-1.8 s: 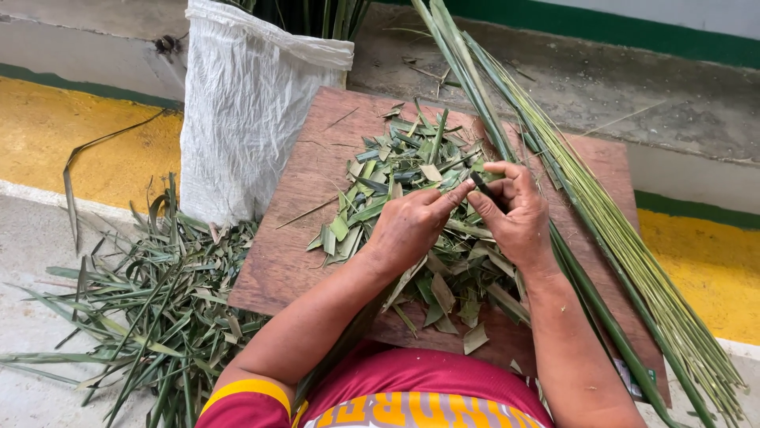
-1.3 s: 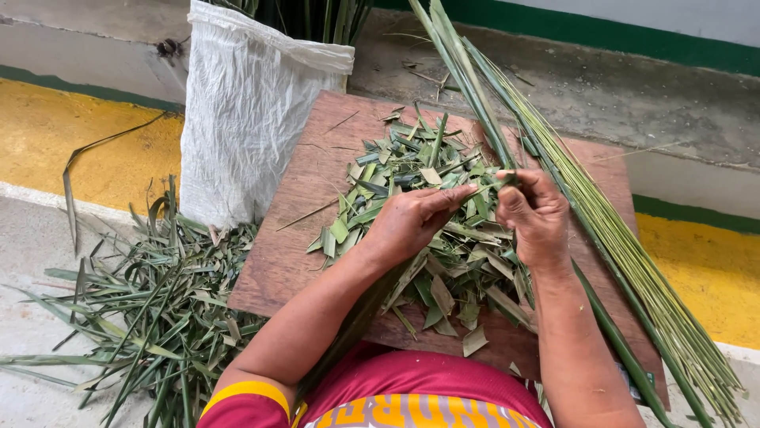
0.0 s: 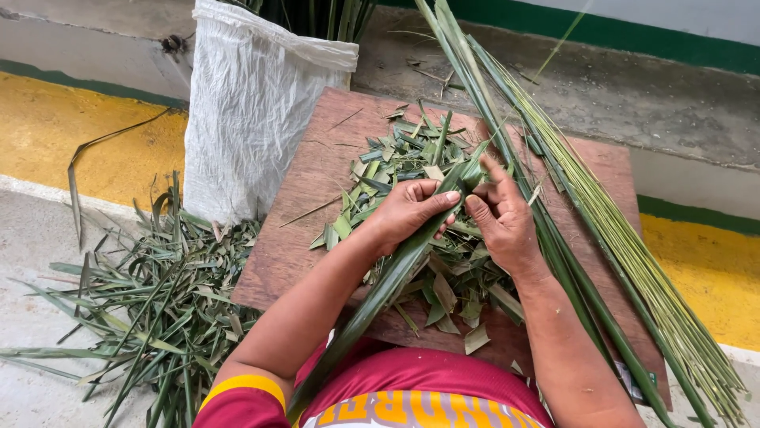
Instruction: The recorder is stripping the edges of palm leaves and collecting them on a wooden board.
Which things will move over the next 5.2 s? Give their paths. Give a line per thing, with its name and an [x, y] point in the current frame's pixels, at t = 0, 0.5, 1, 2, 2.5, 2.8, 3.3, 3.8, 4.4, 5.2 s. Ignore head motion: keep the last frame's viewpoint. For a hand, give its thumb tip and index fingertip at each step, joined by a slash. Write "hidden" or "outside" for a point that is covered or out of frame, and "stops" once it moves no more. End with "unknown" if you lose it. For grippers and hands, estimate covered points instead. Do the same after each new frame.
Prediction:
small black knife: hidden [503, 198] [525, 186] [493, 236] [509, 201] [519, 179] [532, 216] [509, 226] [483, 238] [503, 206]
left hand: [454, 195]/[458, 202] [465, 210]/[463, 226] [460, 198]/[469, 201] [462, 201]/[455, 204] [460, 198]/[457, 211] [465, 206]/[459, 219] [463, 209]/[460, 217] [461, 212]/[459, 222] [451, 191]/[448, 192] [457, 196]/[458, 203]
right hand: [468, 200]/[477, 165] [484, 194]/[482, 194] [498, 182]/[489, 186] [490, 191]/[477, 181] [482, 193]/[485, 164] [502, 186]/[518, 148] [558, 164]/[565, 134] [547, 165]/[543, 178] [474, 200]/[456, 185] [486, 193]/[481, 165]

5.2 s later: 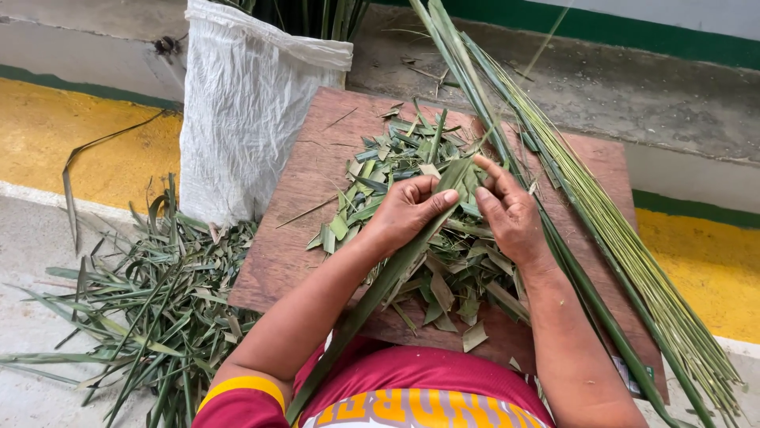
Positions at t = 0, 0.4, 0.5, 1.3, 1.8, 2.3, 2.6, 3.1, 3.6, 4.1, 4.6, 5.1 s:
small black knife: [500, 203] [509, 188] [537, 178] [497, 235] [512, 211] [527, 186] [555, 174] [523, 186] [505, 229] [502, 232] [499, 235] [496, 238]
left hand: [454, 194]/[454, 200] [464, 210]/[461, 216] [468, 228]/[468, 232] [458, 200]/[456, 205] [460, 201]/[461, 213] [468, 216]/[470, 223] [453, 199]/[460, 226] [449, 185]/[476, 203] [462, 207]/[467, 214] [457, 200]/[467, 206] [457, 208]/[453, 225] [453, 197]/[461, 198]
right hand: [482, 190]/[478, 161] [493, 179]/[485, 182] [513, 169]/[505, 179] [490, 185]/[475, 174] [489, 193]/[492, 161] [504, 177]/[497, 176] [529, 163]/[528, 155] [491, 190]/[493, 193] [493, 187]/[477, 172] [491, 204]/[483, 167] [526, 163]/[526, 172] [485, 192]/[469, 177]

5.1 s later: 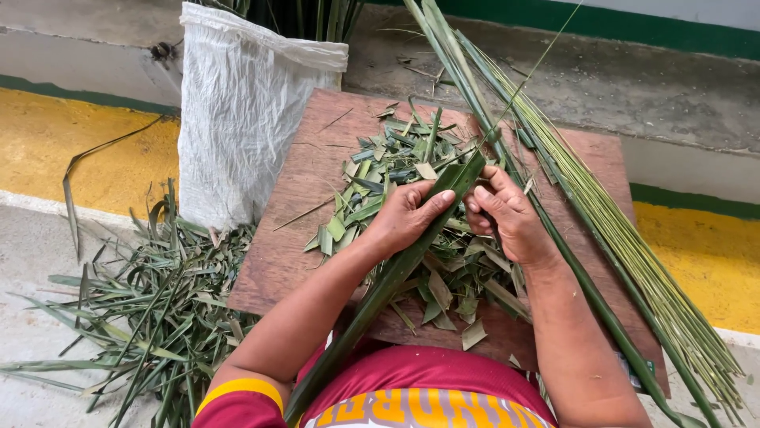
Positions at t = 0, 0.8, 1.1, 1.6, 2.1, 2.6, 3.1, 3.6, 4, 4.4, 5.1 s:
small black knife: [494, 235] [500, 200] [503, 188] [552, 192] [539, 175] [515, 192] [539, 192] [525, 221] [501, 199] [484, 199] [529, 180]
left hand: [450, 195]/[458, 196] [452, 196]/[463, 202] [460, 210]/[460, 227] [459, 210]/[457, 227] [457, 205]/[459, 220] [454, 204]/[456, 217] [453, 212]/[457, 197] [456, 215]/[464, 205] [461, 212]/[462, 211] [454, 204]/[448, 217] [464, 220]/[458, 234]
right hand: [482, 189]/[465, 174] [474, 211]/[468, 180] [485, 186]/[479, 197] [565, 163]/[553, 134] [512, 170]/[509, 179] [487, 186]/[489, 190] [554, 157]/[533, 150] [538, 172]/[518, 142] [500, 181]/[490, 158] [483, 194]/[474, 169] [527, 175]/[518, 158]

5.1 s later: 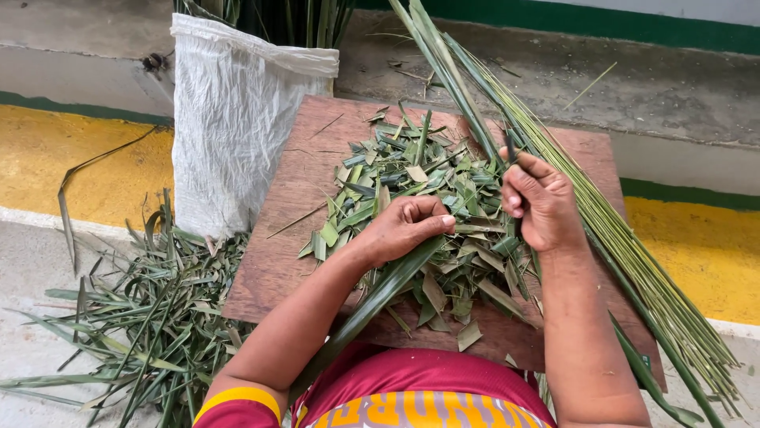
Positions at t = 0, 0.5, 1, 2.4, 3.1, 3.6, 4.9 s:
long green palm leaf: [400, 271] [393, 265] [378, 298] [372, 305] [390, 275] [388, 284] [399, 264]
small black knife: [514, 178] [535, 204] [462, 211] [581, 174] [460, 207] [462, 209] [468, 208]
left hand: [452, 220]/[447, 234] [436, 206]/[423, 220] [438, 212]/[426, 215] [434, 217]/[423, 223] [438, 201]/[433, 208] [436, 208]/[427, 207] [439, 202]/[439, 208]
right hand: [512, 173]/[503, 157] [550, 154]/[550, 131] [454, 203]/[444, 192] [590, 148]/[595, 135] [452, 198]/[444, 175] [453, 201]/[446, 178] [462, 196]/[449, 175]

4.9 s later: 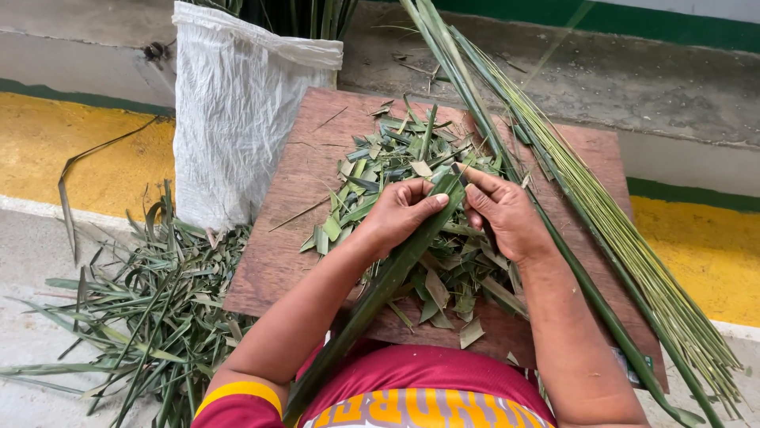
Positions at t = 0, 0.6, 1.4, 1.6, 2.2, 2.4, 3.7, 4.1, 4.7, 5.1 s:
small black knife: [474, 204] [467, 197] [532, 181] [506, 220] [477, 197] [490, 197] [493, 184] [480, 235] stops
left hand: [444, 198]/[444, 203] [445, 200]/[445, 206] [452, 212]/[441, 219] [448, 205]/[441, 210] [449, 204]/[444, 213] [452, 207]/[441, 218] [450, 206]/[452, 208] [440, 190]/[445, 198] [443, 192]/[444, 194] [444, 193]/[448, 200]
right hand: [468, 192]/[455, 171] [464, 196]/[452, 176] [537, 156]/[531, 142] [487, 186]/[476, 161] [472, 188]/[461, 171] [486, 182]/[474, 173] [473, 184]/[463, 176] [462, 191]/[446, 175] [465, 192]/[448, 179] [465, 193]/[452, 184]

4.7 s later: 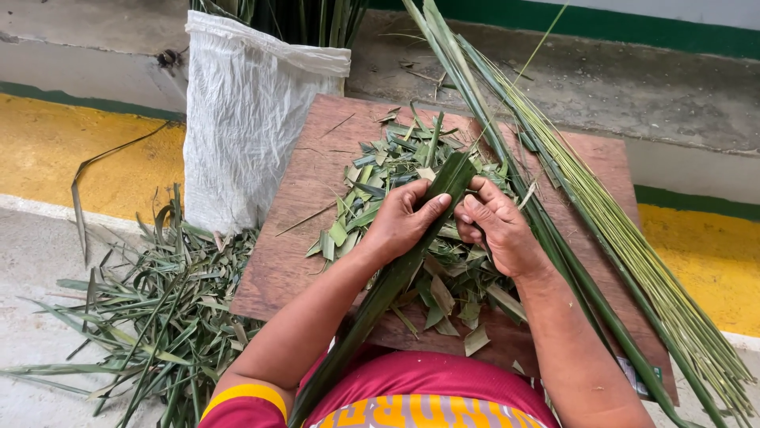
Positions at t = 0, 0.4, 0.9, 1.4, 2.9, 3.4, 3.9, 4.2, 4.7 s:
small black knife: [484, 244] [486, 241] [488, 238] [489, 235] hidden [518, 163] [497, 208] [485, 235] [491, 232]
left hand: [447, 199]/[449, 201] [449, 200]/[452, 207] [449, 202]/[452, 209] [446, 204]/[444, 208] [454, 205]/[458, 214] [453, 203]/[456, 214] [444, 196]/[445, 191] [446, 203]/[446, 206] [447, 202]/[453, 219]
right hand: [470, 199]/[452, 186] [470, 201]/[457, 191] [464, 201]/[468, 166] [477, 189]/[462, 170] [478, 191]/[470, 164] [510, 165]/[539, 132] [461, 199]/[448, 182] [474, 194]/[463, 182] [474, 190]/[463, 175]

